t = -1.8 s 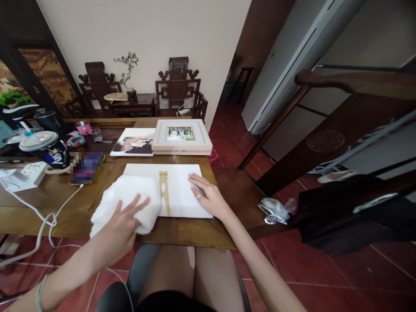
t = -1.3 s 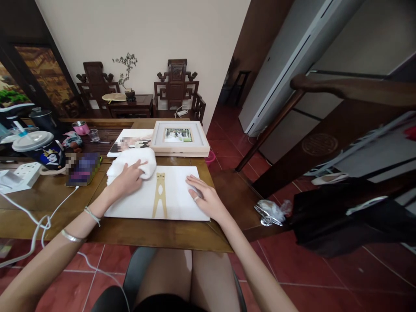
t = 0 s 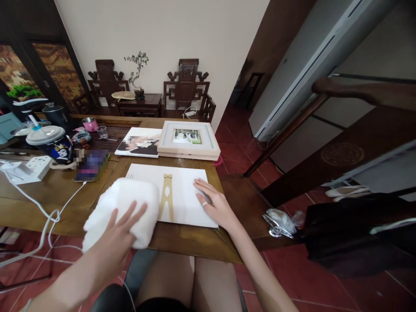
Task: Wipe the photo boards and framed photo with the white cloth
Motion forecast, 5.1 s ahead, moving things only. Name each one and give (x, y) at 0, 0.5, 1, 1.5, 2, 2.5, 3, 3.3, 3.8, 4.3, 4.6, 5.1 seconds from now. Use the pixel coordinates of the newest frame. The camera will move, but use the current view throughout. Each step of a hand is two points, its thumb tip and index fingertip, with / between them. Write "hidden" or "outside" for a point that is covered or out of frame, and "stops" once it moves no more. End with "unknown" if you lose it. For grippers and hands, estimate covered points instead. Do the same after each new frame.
white cloth: (124, 213) (138, 175) (156, 212) (168, 169) (171, 213) (187, 203) (167, 185) (190, 173) (171, 171) (167, 171) (170, 171) (165, 199)
left hand: (120, 242)/(128, 251) (145, 194)/(152, 196) (166, 242)/(173, 237) (178, 187)/(182, 182) (189, 242)/(190, 232) (201, 235)/(202, 229) (180, 206)/(184, 203) (199, 186)/(201, 187) (181, 185)/(185, 186) (178, 182)/(179, 185) (180, 187)/(185, 184) (177, 225)/(180, 223)
right hand: (197, 194)/(190, 184) (197, 194)/(190, 184) (197, 194)/(191, 185) (197, 194)/(191, 185) (201, 197)/(191, 184) (210, 183)/(204, 174) (198, 195)/(190, 187) stops

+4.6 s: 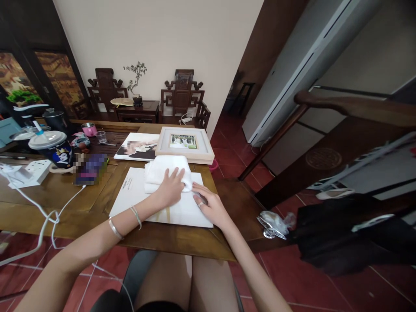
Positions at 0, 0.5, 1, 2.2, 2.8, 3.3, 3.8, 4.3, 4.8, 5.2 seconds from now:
white cloth: (168, 174) (163, 201) (166, 172) (159, 236) (153, 171) (129, 212) (139, 174) (126, 211) (134, 181) (131, 177)
left hand: (177, 190)/(182, 186) (175, 226)/(177, 223) (176, 185)/(179, 186) (178, 277)/(180, 256) (161, 178)/(162, 183) (131, 234)/(142, 240) (145, 190)/(150, 193) (128, 235)/(138, 240) (137, 199)/(144, 203) (131, 195)/(139, 199)

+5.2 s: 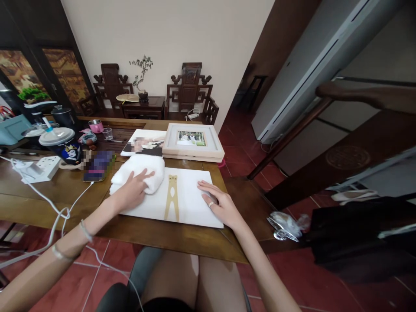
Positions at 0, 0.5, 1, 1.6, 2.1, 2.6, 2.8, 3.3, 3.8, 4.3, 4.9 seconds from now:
white cloth: (138, 174) (137, 189) (125, 193) (137, 178) (136, 205) (152, 174) (158, 168) (170, 227) (175, 170) (176, 214) (177, 181)
left hand: (138, 193)/(146, 197) (134, 209)/(144, 215) (125, 213)/(132, 218) (140, 198)/(147, 202) (138, 230)/(147, 236) (156, 189)/(163, 191) (168, 176)/(172, 180) (185, 260)/(190, 243) (185, 187)/(189, 181) (194, 242)/(193, 227) (189, 205)/(190, 198)

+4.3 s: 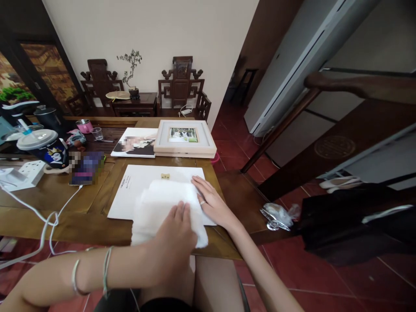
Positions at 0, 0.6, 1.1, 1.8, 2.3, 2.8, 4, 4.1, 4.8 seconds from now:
white cloth: (169, 214) (170, 180) (171, 189) (165, 201) (190, 169) (165, 203) (169, 198) (169, 180) (147, 223)
left hand: (188, 242)/(187, 226) (183, 205)/(183, 197) (183, 217)/(184, 211) (185, 226)/(185, 219) (204, 183)/(204, 183) (183, 227)/(183, 218) (182, 222)/(184, 213) (180, 203)/(183, 197) (154, 252)/(160, 251)
right hand: (197, 194)/(189, 180) (197, 194)/(189, 179) (198, 188)/(191, 176) (195, 192)/(188, 181) (195, 192)/(190, 192) (195, 193)/(187, 181) stops

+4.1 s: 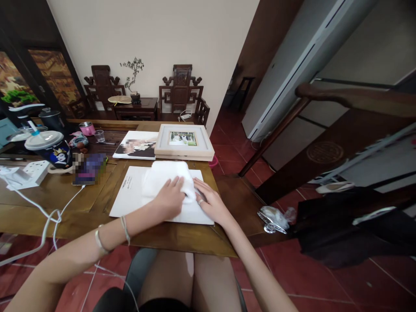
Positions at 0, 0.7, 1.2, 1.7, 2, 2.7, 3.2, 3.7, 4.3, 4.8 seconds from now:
white cloth: (168, 181) (147, 222) (140, 173) (132, 203) (139, 171) (128, 205) (121, 192) (124, 188) (111, 216) (134, 170)
left hand: (179, 203)/(182, 197) (154, 249)/(159, 249) (144, 186)/(154, 186) (131, 227)/(139, 233) (141, 186)/(148, 189) (130, 226)/(139, 231) (124, 213)/(132, 217) (122, 207)/(133, 210) (111, 239)/(122, 245) (138, 184)/(145, 187)

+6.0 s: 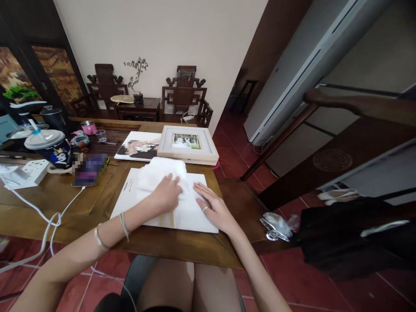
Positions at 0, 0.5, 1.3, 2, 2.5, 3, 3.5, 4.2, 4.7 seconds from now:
white cloth: (162, 177) (168, 204) (171, 225) (183, 222) (173, 179) (172, 173) (168, 225) (169, 178) (170, 202)
left hand: (173, 195)/(177, 196) (181, 231)/(185, 222) (188, 262)/(191, 244) (201, 264)/(203, 247) (184, 193)/(188, 194) (186, 183)/(188, 182) (186, 257)/(190, 243) (182, 198)/(184, 193) (186, 225)/(185, 217)

